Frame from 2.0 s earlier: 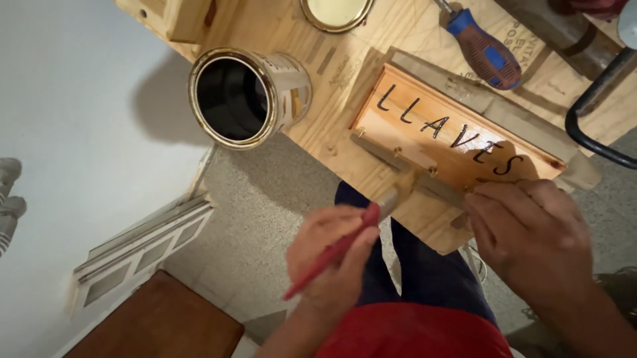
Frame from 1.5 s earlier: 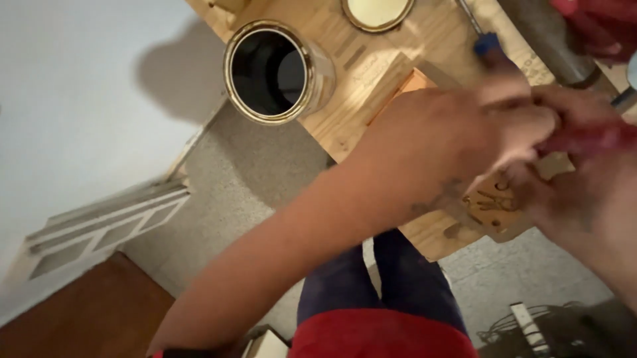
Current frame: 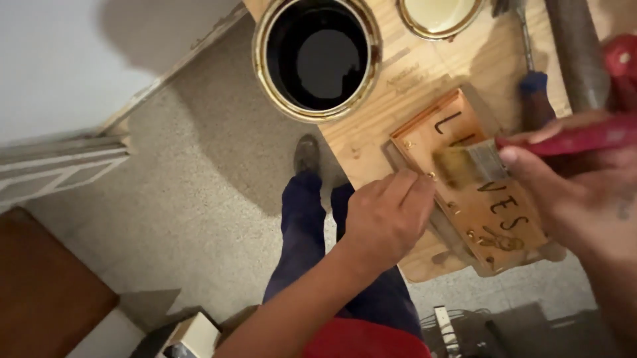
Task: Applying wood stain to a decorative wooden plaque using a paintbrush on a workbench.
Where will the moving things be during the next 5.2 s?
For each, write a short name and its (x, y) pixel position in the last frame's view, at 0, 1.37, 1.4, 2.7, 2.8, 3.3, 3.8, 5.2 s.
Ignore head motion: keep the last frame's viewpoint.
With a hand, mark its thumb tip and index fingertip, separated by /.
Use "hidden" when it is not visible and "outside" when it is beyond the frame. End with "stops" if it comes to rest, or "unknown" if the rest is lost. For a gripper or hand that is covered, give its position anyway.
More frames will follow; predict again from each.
red-handled paintbrush: (532, 147) (525, 157) (526, 155) (531, 201) (531, 201) (554, 265) (556, 263) (471, 298)
wooden LLAVES key holder plaque: (473, 181) (465, 179) (466, 179) (464, 170) (464, 167) (466, 172) (476, 172) (505, 198)
left hand: (427, 176)/(422, 194) (423, 175)/(424, 183) (423, 175)/(424, 183) (423, 172)/(416, 188) (425, 170)/(417, 186) (425, 174)/(424, 179) (429, 172)/(427, 187) (456, 200)/(440, 212)
right hand: (504, 152)/(530, 143) (496, 148)/(521, 147) (493, 145)/(522, 143) (493, 208)/(519, 192) (496, 205)/(521, 196) (535, 239)/(557, 266) (537, 248)/(557, 243) (468, 288)/(461, 287)

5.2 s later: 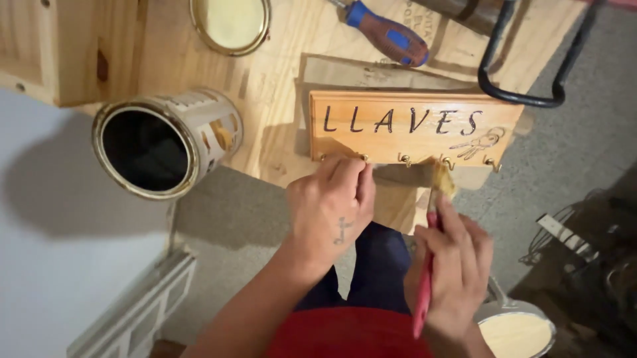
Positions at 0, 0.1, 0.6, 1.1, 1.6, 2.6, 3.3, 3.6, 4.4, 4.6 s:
red-handled paintbrush: (432, 239) (424, 232) (449, 244) (486, 243) (402, 251) (405, 233) (405, 249) (391, 224) (357, 241) (354, 239)
wooden LLAVES key holder plaque: (410, 127) (408, 129) (419, 130) (423, 129) (421, 127) (413, 130) (409, 129) (410, 127) (409, 126) (401, 130)
left hand: (365, 162)/(358, 182) (364, 164)/(356, 187) (367, 160)/(355, 192) (369, 162)/(364, 181) (358, 174)/(358, 179) (328, 162)/(326, 168) (325, 162)/(322, 174) (324, 161)/(320, 173) (325, 157)/(322, 169) (325, 149)/(319, 164)
right hand: (420, 233)/(421, 232) (414, 218)/(417, 215) (440, 242)/(438, 232) (477, 232)/(476, 231) (380, 270)/(389, 238) (398, 226)/(410, 224) (397, 234)/(405, 239) (370, 212)/(384, 209) (331, 224)/(341, 230) (324, 230)/(345, 226)

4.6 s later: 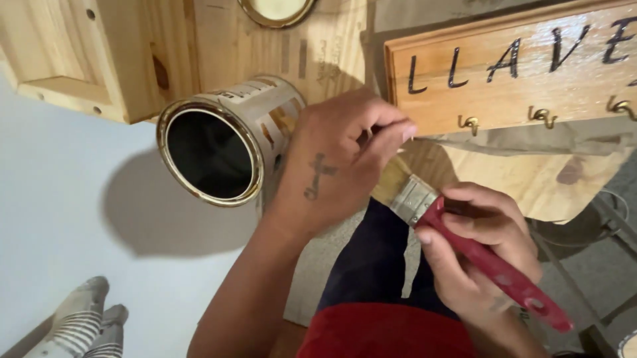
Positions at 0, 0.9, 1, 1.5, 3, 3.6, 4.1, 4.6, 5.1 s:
red-handled paintbrush: (463, 239) (370, 249) (351, 229) (340, 212) (633, 185) (519, 92) (521, 81) (471, 53) (528, 20)
wooden LLAVES key holder plaque: (538, 72) (512, 74) (512, 74) (515, 74) (534, 74) (517, 80) (533, 123) (537, 127) (524, 118)
left hand: (411, 123)/(404, 144) (358, 265)/(363, 239) (362, 225)/(350, 210) (355, 207)/(352, 206) (432, 276)/(439, 256) (383, 145)/(392, 175) (387, 158)/(398, 183) (392, 157)/(397, 165) (388, 157)/(397, 171)
right hand: (418, 227)/(447, 221) (384, 306)/(383, 277) (410, 260)/(407, 250) (461, 127)/(476, 130) (618, 171)/(575, 165) (505, 110)/(547, 88) (526, 91)/(558, 63) (450, 73)/(466, 47) (524, 55)/(549, 47)

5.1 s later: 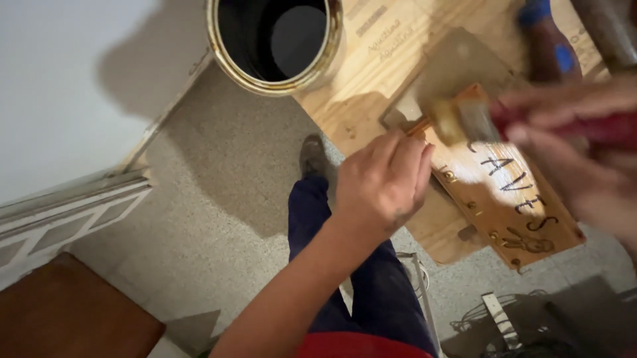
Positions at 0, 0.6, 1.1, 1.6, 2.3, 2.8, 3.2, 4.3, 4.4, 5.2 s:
red-handled paintbrush: (527, 121) (577, 183) (558, 187) outside outside (593, 350) (590, 325) (542, 106) (527, 107) (534, 101)
wooden LLAVES key holder plaque: (498, 179) (495, 177) (488, 185) (492, 175) (502, 179) (515, 131) (481, 144) (496, 138) stops
left hand: (427, 145)/(417, 161) (427, 149)/(414, 166) (425, 146)/(417, 160) (436, 147)/(423, 161) (444, 152)/(433, 164) (428, 112)/(419, 127) (383, 128)/(386, 131) (421, 105)/(410, 110) stops
right hand: (512, 141)/(524, 146) (567, 194)/(556, 186) (568, 218)/(529, 199) (497, 251)/(460, 209) outside/(592, 355) outside/(569, 344) outside/(591, 329) (504, 129)/(511, 101) (491, 127)/(510, 97) (505, 112)/(520, 89)

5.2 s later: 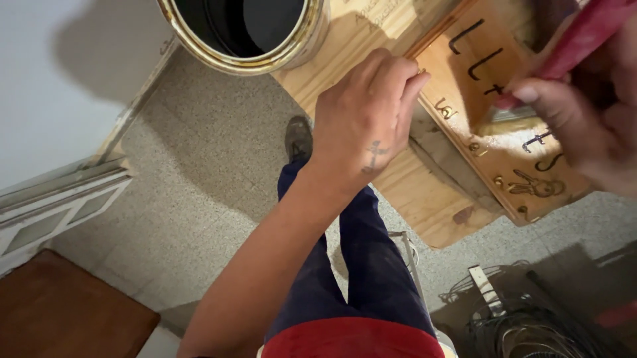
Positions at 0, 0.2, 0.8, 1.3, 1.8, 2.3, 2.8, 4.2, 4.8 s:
red-handled paintbrush: (545, 72) (561, 88) (579, 67) (592, 204) outside (590, 151) (528, 309) (505, 258) (554, 315)
wooden LLAVES key holder plaque: (500, 111) (496, 109) (518, 118) (518, 117) (540, 111) (536, 116) (565, 107) (569, 124) (533, 125)
left hand: (424, 77)/(409, 85) (421, 76)/(404, 86) (428, 76)/(416, 87) (422, 72)/(415, 92) (436, 68)/(426, 83) (435, 68)/(423, 89) (437, 66)/(418, 91) (449, 74)/(440, 86) (439, 77)/(433, 91)
right hand: (513, 85)/(529, 58) (532, 111)/(550, 83) (552, 72)/(605, 41) (571, 203)/(604, 204) outside/(633, 279) (575, 156)/(580, 127) (536, 352)/(518, 312) (484, 260)/(487, 254) (534, 325)/(544, 315)

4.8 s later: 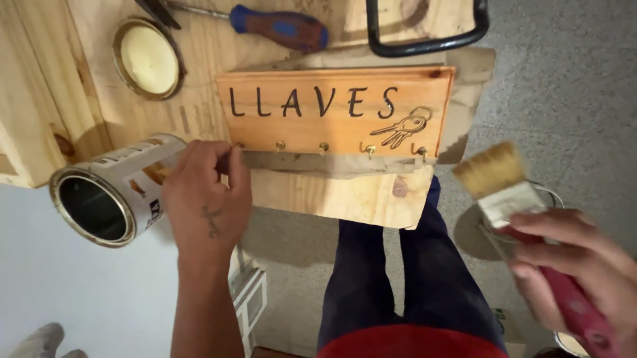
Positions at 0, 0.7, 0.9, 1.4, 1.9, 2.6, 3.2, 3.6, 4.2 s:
red-handled paintbrush: (532, 244) (584, 206) (494, 208) (473, 189) (475, 183) (379, 172) (405, 182) (392, 178) (454, 181)
wooden LLAVES key holder plaque: (330, 111) (335, 112) (335, 112) (329, 110) (325, 107) (320, 101) (330, 110) (333, 100) (336, 106)
left hand: (230, 151)/(233, 162) (330, 186)/(339, 174) (388, 163)/(375, 164) (380, 153)/(376, 155) (380, 152)/(380, 150) (358, 195)/(368, 173) (372, 183)/(377, 162) (367, 201)/(364, 148) (388, 154)/(386, 155)
right hand: (515, 267)/(517, 252) (565, 227)/(573, 197) (460, 241)/(461, 179) (440, 187)/(449, 153) (439, 211)/(469, 162) (401, 300)/(376, 153) (391, 265)/(397, 162) (346, 195)/(380, 156) (419, 204)/(452, 164)

